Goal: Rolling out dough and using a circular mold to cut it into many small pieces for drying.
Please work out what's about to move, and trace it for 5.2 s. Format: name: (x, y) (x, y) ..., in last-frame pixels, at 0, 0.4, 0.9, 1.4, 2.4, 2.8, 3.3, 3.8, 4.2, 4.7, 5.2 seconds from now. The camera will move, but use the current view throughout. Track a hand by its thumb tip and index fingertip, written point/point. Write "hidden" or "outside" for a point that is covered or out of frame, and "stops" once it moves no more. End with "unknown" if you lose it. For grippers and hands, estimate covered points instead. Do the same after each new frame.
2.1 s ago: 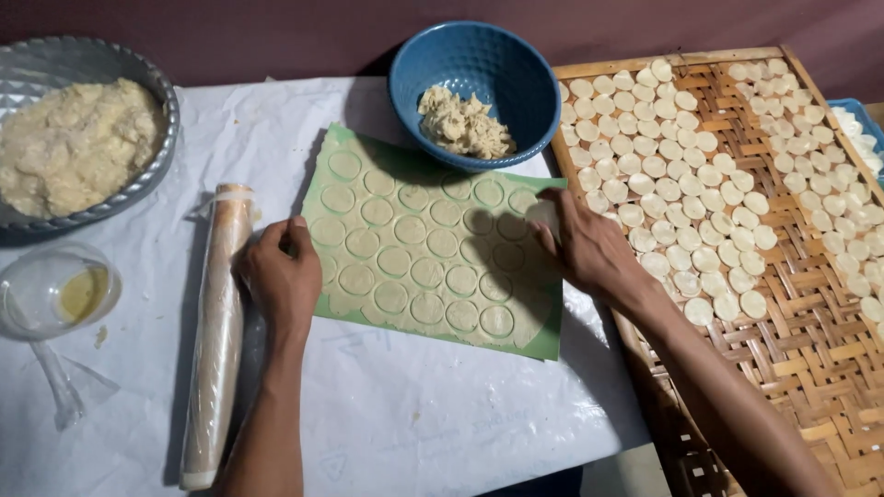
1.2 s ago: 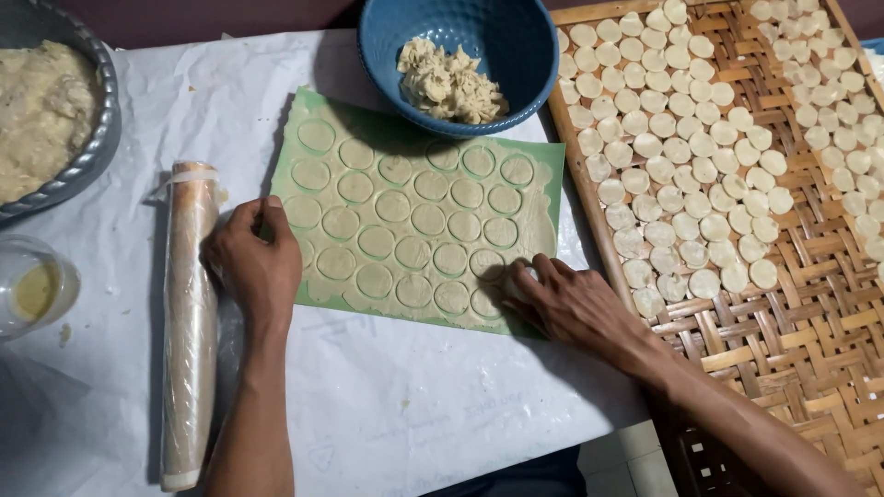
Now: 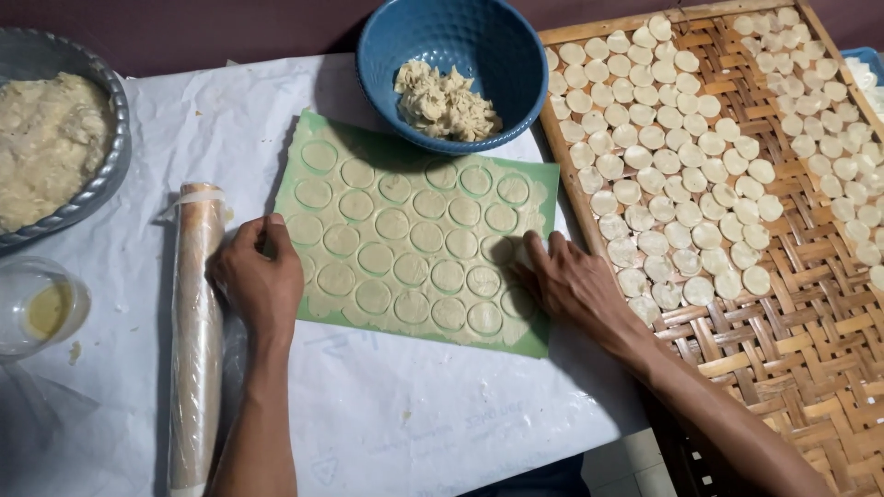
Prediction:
green plastic sheet with rolled dough: (413, 236) (415, 235) (423, 242) (425, 267) (320, 314) (352, 242) (505, 236) (467, 233) (492, 240) (518, 238) (512, 243)
small white circular cutter: (526, 255) (528, 253) (533, 256) (579, 312) hidden hidden hidden hidden hidden hidden hidden
round dough disc: (512, 189) (512, 189) (512, 189) (529, 219) (461, 310) (507, 274) (587, 294) (572, 295) (610, 320) (717, 300) (761, 243)
round dough disc: (475, 179) (475, 179) (475, 179) (492, 211) (435, 287) (494, 236) (594, 255) (582, 255) (602, 279) (621, 276) (611, 280)
round dough disc: (319, 155) (319, 155) (319, 155) (334, 171) (295, 167) (351, 35) (579, 94) (539, 97) (575, 116) (595, 123) (585, 132)
round dough disc: (314, 192) (314, 192) (314, 192) (323, 205) (259, 194) (295, 74) (537, 98) (497, 107) (534, 121) (556, 127) (549, 136)
round dough disc: (305, 229) (305, 229) (305, 229) (313, 235) (218, 214) (234, 103) (489, 100) (451, 112) (487, 124) (514, 129) (509, 136)
round dough disc: (358, 173) (358, 173) (358, 173) (372, 193) (323, 207) (373, 104) (562, 134) (532, 142) (564, 160) (583, 163) (576, 171)
round dough disc: (356, 204) (356, 204) (356, 204) (367, 227) (297, 233) (336, 139) (530, 145) (499, 153) (531, 169) (552, 170) (546, 176)
round dough disc: (341, 240) (341, 240) (341, 240) (350, 255) (253, 253) (274, 162) (489, 140) (456, 153) (488, 168) (512, 165) (509, 171)
left hand: (275, 221)/(282, 228) (278, 223)/(282, 227) (281, 220)/(284, 231) (289, 312)/(295, 283) (239, 393)/(256, 359) (252, 338)/(282, 291) (401, 250)/(420, 223) (414, 291)/(408, 264) (450, 307)/(438, 266) (468, 291)/(460, 254) (466, 290)/(460, 257)
right hand: (542, 262)/(530, 241) (541, 262)/(532, 235) (532, 264)/(538, 239) (580, 310)/(571, 304) (529, 366)/(546, 321) (642, 308)/(551, 273) (670, 317)/(638, 287) (627, 315)/(635, 294) (647, 314)/(642, 322) (762, 300)/(761, 294) (783, 235)/(784, 233)

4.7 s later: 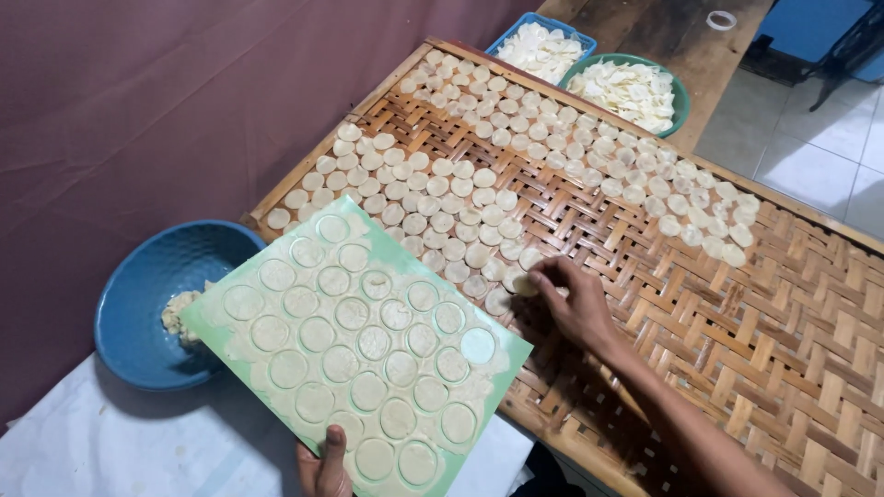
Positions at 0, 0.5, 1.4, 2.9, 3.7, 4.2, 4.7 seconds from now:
green plastic sheet with rolled dough: (354, 348) (360, 348) (383, 333) (376, 303) (378, 300) stops
round dough disc: (524, 283) (526, 213) (448, 183) stops
round dough disc: (449, 318) (451, 319) (448, 285) (406, 102) stops
round dough disc: (333, 228) (341, 230) (369, 205) (355, 196) (358, 186) (373, 189) (366, 184)
round dough disc: (307, 251) (316, 252) (344, 224) (334, 214) (334, 199) stops
round dough disc: (278, 273) (287, 272) (316, 242) (311, 234) (313, 214) stops
round dough disc: (354, 257) (362, 259) (390, 237) (377, 229) hidden hidden hidden
round dough disc: (334, 280) (341, 280) (370, 257) (358, 251) (359, 233) stops
round dough disc: (300, 301) (309, 299) (339, 272) (329, 264) (331, 244) stops
left hand: (337, 434)/(316, 400) (344, 425)/(325, 395) (377, 407)/(356, 370) (356, 384)/(321, 341) (353, 352)/(329, 321) stops
right hand: (534, 278)/(533, 270) (521, 211)/(522, 207) (450, 287)/(453, 282) (410, 94)/(414, 90) (366, 191)/(366, 186) (376, 196)/(378, 198) (371, 184)/(373, 187)

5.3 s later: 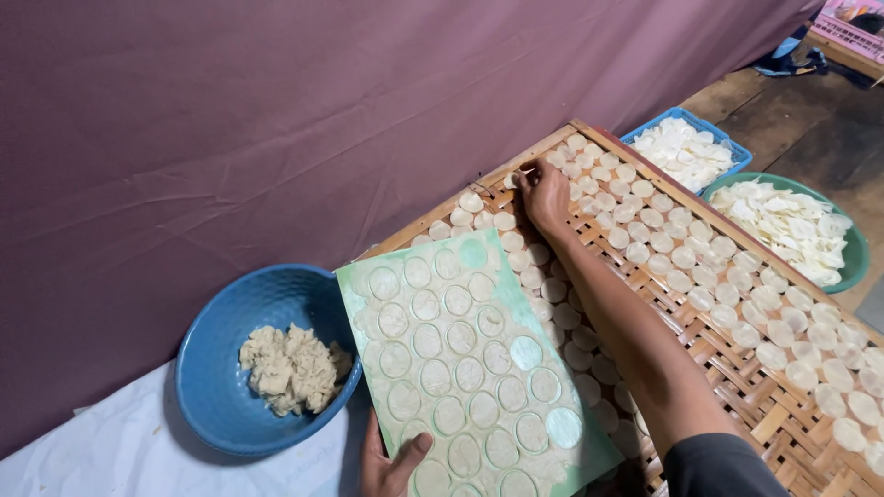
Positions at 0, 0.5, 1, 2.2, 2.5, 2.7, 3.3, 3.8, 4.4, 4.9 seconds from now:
round dough disc: (446, 264) (445, 259) (449, 265) (498, 188) stops
round dough disc: (417, 272) (415, 267) (418, 272) (420, 269) (419, 267) (420, 264) (420, 273) (460, 243) (495, 210) (492, 205)
right hand: (516, 173)/(521, 172) (479, 237)/(474, 230) (451, 263)/(454, 259) (505, 181)/(507, 179) (503, 183)/(503, 176) (466, 244)/(459, 238) (424, 273)/(424, 268) (470, 241)/(467, 230) (502, 199)/(504, 199) (491, 285)/(478, 274)

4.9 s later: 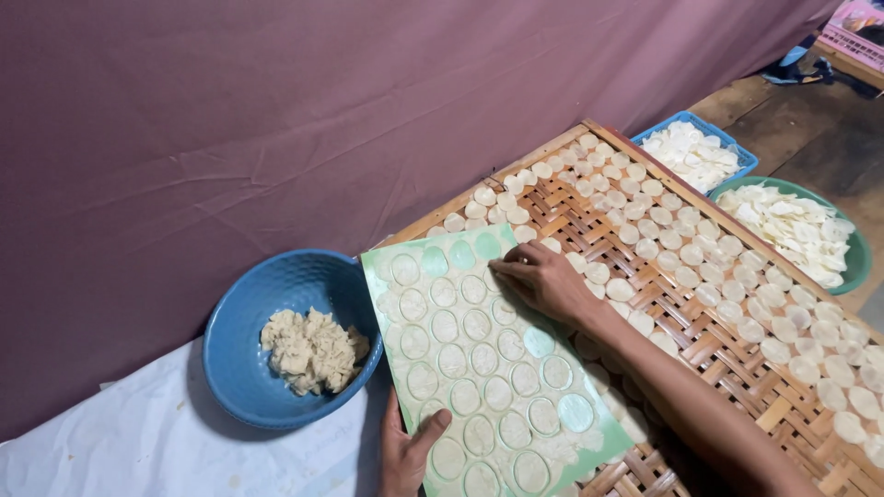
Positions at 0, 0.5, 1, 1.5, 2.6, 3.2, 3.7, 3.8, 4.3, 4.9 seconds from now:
round dough disc: (498, 279) (499, 279) (502, 262) (497, 266) (534, 275) (540, 283) (559, 234) (555, 223) (556, 177) (556, 178)
right hand: (503, 276)/(491, 265) (495, 276)/(498, 265) (522, 240)/(517, 234) (497, 266)/(499, 257) (542, 282)/(524, 263) (551, 301)/(519, 264) (572, 234)/(563, 221) (567, 218)/(559, 210) (565, 174)/(564, 165) (480, 283)/(470, 270)

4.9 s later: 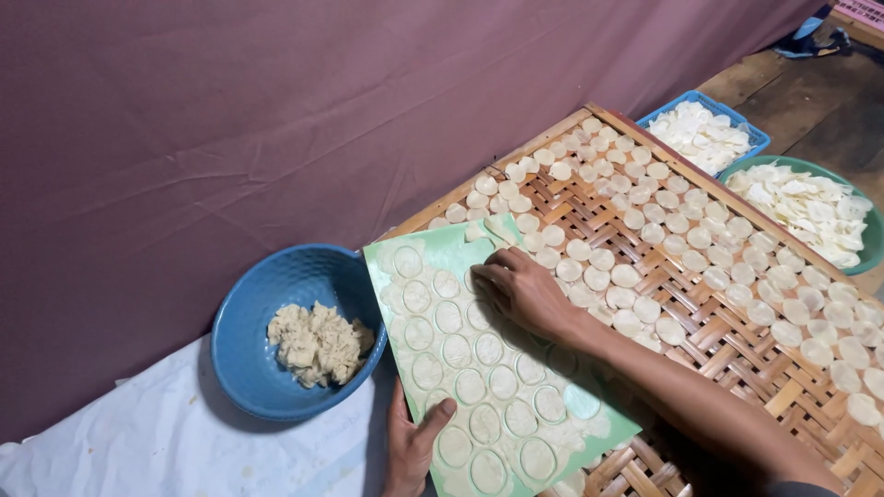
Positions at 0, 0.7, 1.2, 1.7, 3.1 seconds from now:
round dough disc: (477, 282) (537, 214) (539, 191) stops
round dough disc: (446, 284) (445, 289) (446, 289) (450, 289) (562, 215)
right hand: (486, 284)/(475, 271) (541, 209)/(540, 203) (544, 184)/(547, 180) (452, 285)/(452, 277) (552, 212)/(550, 197)

